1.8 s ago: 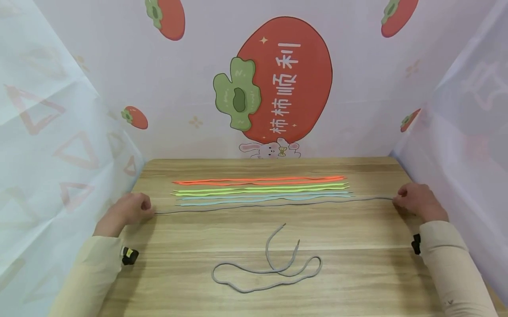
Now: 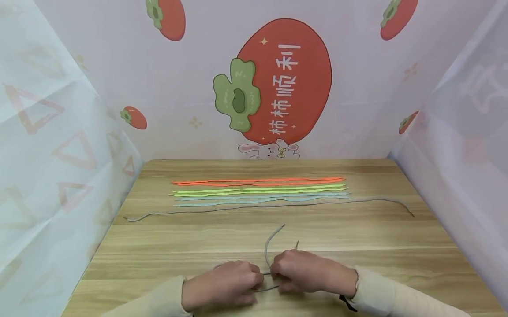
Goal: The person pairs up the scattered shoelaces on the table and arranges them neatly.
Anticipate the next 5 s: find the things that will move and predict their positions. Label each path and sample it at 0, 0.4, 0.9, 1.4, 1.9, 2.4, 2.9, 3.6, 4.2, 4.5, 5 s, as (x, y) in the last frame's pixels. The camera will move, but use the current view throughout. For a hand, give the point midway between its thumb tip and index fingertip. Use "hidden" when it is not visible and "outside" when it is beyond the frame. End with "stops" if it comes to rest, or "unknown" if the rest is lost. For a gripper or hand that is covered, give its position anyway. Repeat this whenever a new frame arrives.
gray shoelace: (265, 289) (265, 289) (266, 289) (265, 290) (266, 286) (264, 273) (263, 266) (263, 248) (263, 236) (261, 232) (259, 228)
left hand: (251, 297) (257, 293) (259, 291) (259, 289) (258, 290) (261, 282) (247, 273) (224, 260) (204, 251) (194, 247) (179, 244)
right hand: (278, 287) (274, 291) (272, 290) (271, 290) (271, 284) (263, 280) (271, 272) (293, 248) (314, 235) (323, 229) (341, 222)

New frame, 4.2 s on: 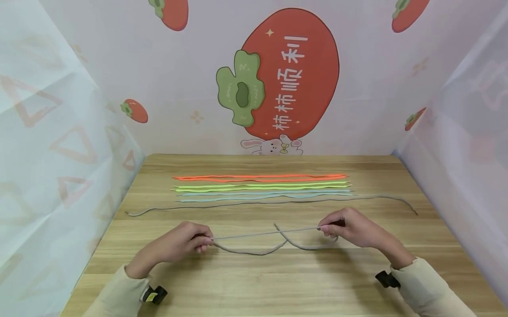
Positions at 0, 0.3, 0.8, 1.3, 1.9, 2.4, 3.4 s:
gray shoelace: (266, 233) (264, 228) (262, 224) (262, 220) (266, 215) (268, 212) (270, 207)
left hand: (206, 247) (196, 243) (181, 239) (168, 234) (156, 229) (141, 225) (133, 217)
right hand: (318, 232) (327, 226) (345, 219) (365, 214) (383, 207) (391, 205) (398, 204)

